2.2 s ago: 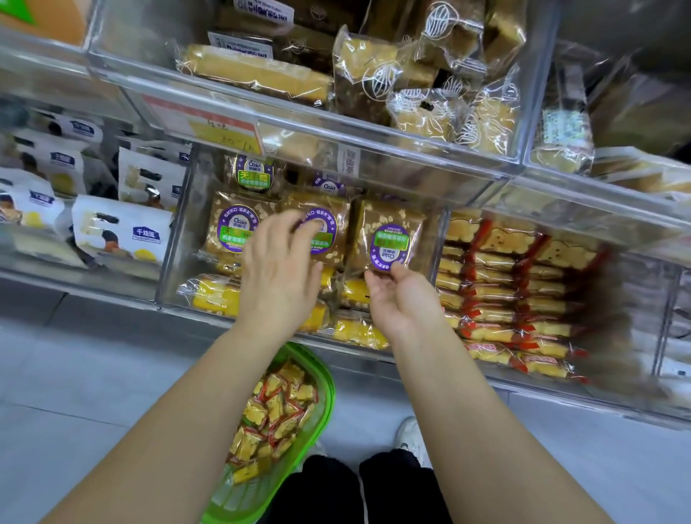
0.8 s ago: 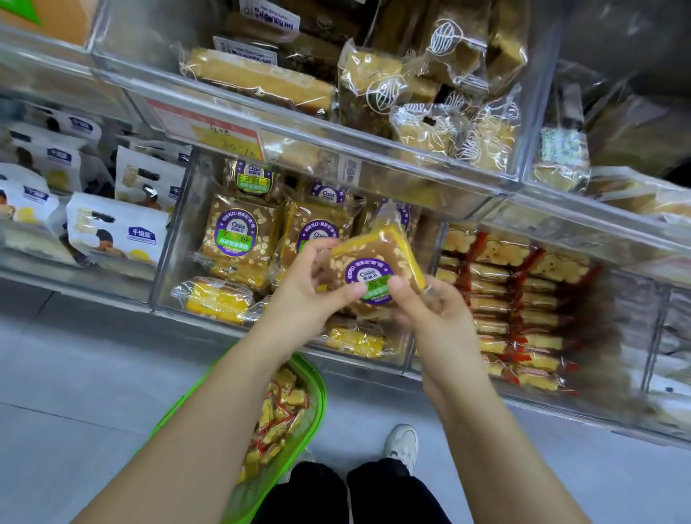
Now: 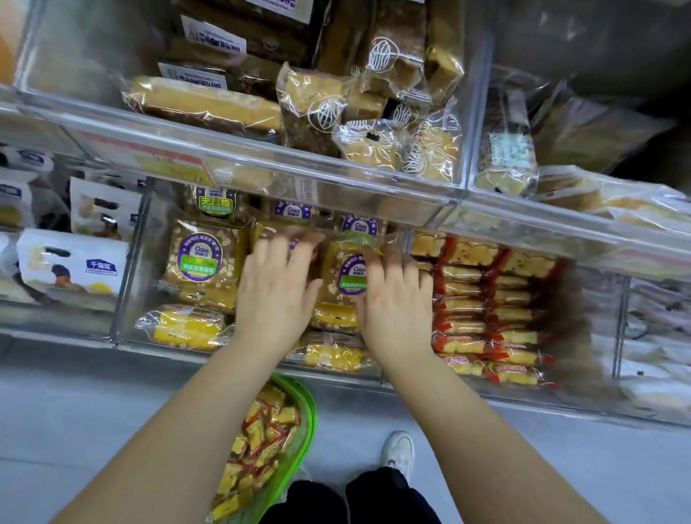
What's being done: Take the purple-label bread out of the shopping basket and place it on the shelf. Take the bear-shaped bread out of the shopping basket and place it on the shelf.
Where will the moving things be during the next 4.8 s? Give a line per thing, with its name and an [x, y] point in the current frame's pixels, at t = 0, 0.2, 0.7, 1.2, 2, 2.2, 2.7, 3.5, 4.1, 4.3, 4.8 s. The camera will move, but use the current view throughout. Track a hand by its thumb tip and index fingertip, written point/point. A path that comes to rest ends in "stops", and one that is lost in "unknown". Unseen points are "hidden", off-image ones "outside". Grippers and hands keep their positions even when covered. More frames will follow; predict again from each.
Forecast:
purple-label oat bread: [283, 240] [283, 255] stops
purple-label oat bread: hidden hidden [224, 507] [224, 507] [233, 497] [222, 479] [233, 477] [185, 521] [454, 321] [455, 309] [465, 317]
bear-shaped bread packet: hidden hidden hidden hidden [266, 454] [264, 442] [243, 432] [233, 438] [495, 307] [485, 308] [454, 335]
left hand: [314, 283]/[308, 240] [292, 295]/[296, 243] [262, 278]/[264, 244] outside [231, 501]/[227, 484] [228, 483]/[207, 479] [231, 467]/[226, 468] outside/[170, 508] [459, 316]/[435, 307] [464, 294]/[451, 305] [481, 306]/[457, 309]
right hand: [366, 304]/[374, 262] [358, 305]/[371, 256] [350, 303]/[369, 257] [210, 506]/[203, 505] [268, 466]/[253, 452] [262, 454]/[251, 445] [237, 445]/[248, 428] [219, 463]/[224, 461] [526, 320]/[493, 324] [509, 313]/[495, 333] [522, 310]/[523, 307]

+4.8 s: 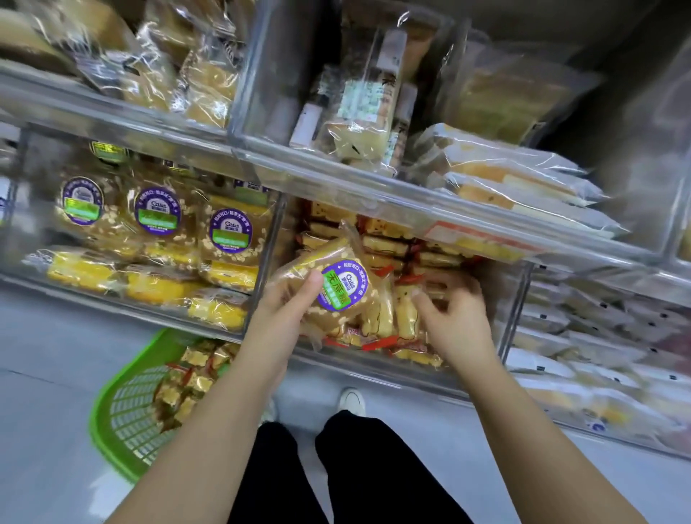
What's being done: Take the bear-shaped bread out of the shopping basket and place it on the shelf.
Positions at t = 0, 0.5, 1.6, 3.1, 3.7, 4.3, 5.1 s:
purple-label oat bread: [84, 202] [84, 202] [84, 166] [86, 174] stops
purple-label oat bread: [335, 285] [180, 260] [95, 221] [82, 220] stops
bear-shaped bread packet: [378, 308] [378, 308] [378, 308] [378, 308] [334, 301] [330, 222] [329, 223]
bear-shaped bread packet: [409, 311] [374, 310] [374, 310] [374, 310] [375, 317] [388, 253] [336, 243]
left hand: [320, 273]/[325, 277] [117, 261]/[104, 235] [37, 151]/[56, 150] [290, 293]/[296, 277] [344, 304]/[318, 262] [332, 237]/[331, 231] [330, 254]/[298, 234]
right hand: [409, 286]/[420, 285] [174, 257]/[202, 231] [77, 226]/[112, 193] [369, 302]/[369, 290] [371, 322]/[390, 294] [390, 248]/[395, 235] [328, 248]/[365, 208]

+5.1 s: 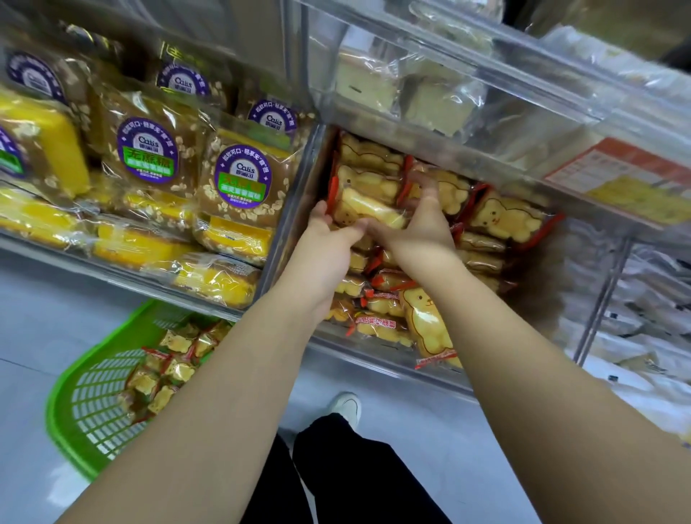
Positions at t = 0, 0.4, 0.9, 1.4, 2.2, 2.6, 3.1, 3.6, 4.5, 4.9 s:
bear-shaped bread packet: [430, 322] [430, 322] [430, 322] [385, 250] [343, 234] stops
bunch of bear-shaped bread packets: hidden hidden hidden hidden hidden hidden [158, 423] [196, 408] [202, 412] [197, 414]
bunch of bear-shaped bread packets: hidden hidden hidden hidden hidden hidden [191, 388] [212, 381] [224, 391] [225, 390]
left hand: [364, 220]/[320, 196] [362, 237]/[356, 198] [341, 242]/[343, 205] [354, 256]/[335, 220] [327, 262]/[335, 229] [58, 366]/[48, 355] [157, 434]/[160, 429] [184, 420]/[186, 396] [204, 408]/[204, 406] [199, 409]/[195, 405]
right hand: [359, 214]/[405, 171] [347, 206]/[392, 180] [422, 255]/[428, 241] [379, 267]/[388, 225] [361, 236]/[407, 211] [20, 396]/[1, 388] [217, 384]/[218, 380] [220, 381]/[212, 366] [238, 389]/[219, 383] [235, 396]/[228, 381]

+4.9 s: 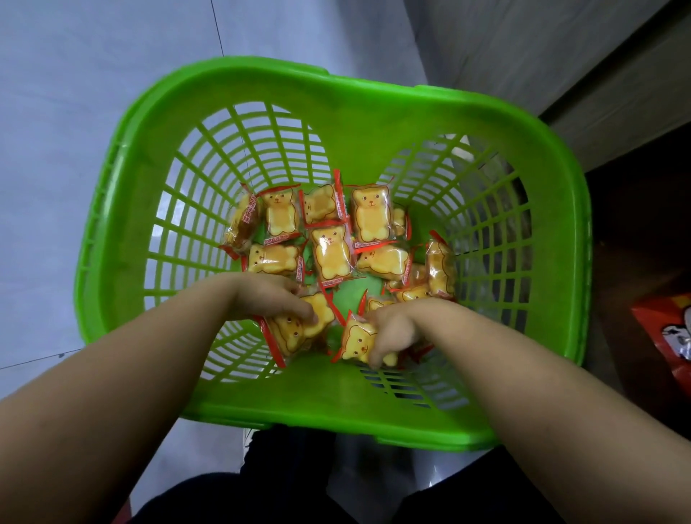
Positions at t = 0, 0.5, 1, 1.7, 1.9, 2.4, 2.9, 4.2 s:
bunch of bear-shaped bread packets: [302, 321] [303, 296] [283, 194] hidden hidden hidden hidden hidden
bunch of bear-shaped bread packets: [365, 339] [367, 339] [400, 238] hidden hidden hidden hidden hidden
left hand: [316, 323]/[308, 302] [319, 296]/[317, 279] [290, 181]/[302, 177] unknown
right hand: [369, 366]/[366, 325] [360, 368]/[361, 315] [370, 239]/[371, 224] unknown

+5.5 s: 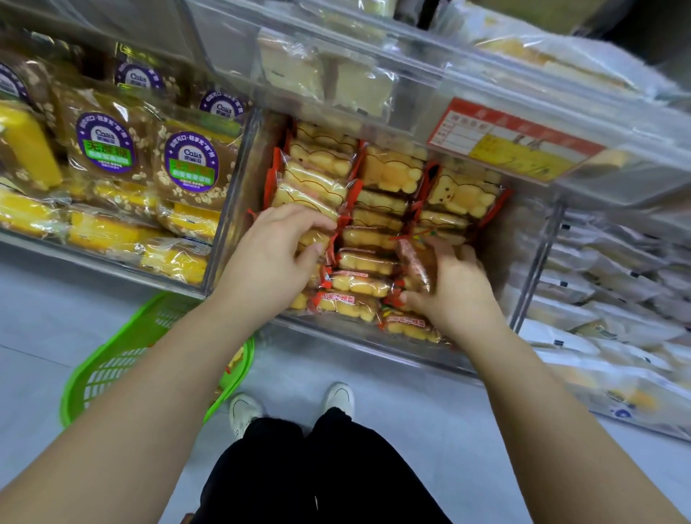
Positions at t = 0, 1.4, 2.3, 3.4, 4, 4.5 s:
bunch of bear-shaped bread packets: [417, 266] [439, 224] hidden hidden hidden hidden
bunch of bear-shaped bread packets: hidden hidden [151, 381] [198, 379] [215, 396] [146, 389]
bunch of bear-shaped bread packets: hidden hidden [196, 369] [226, 363] [233, 364] [186, 348]
left hand: [321, 239]/[337, 218] [338, 197]/[344, 159] [147, 425]/[150, 419] [196, 379]/[180, 370] [221, 400]/[219, 384] [142, 383]/[140, 377]
right hand: [404, 294]/[424, 235] [422, 210]/[444, 196] [206, 370]/[208, 366] [219, 375]/[211, 355] [233, 378]/[233, 358] [173, 365]/[180, 350]

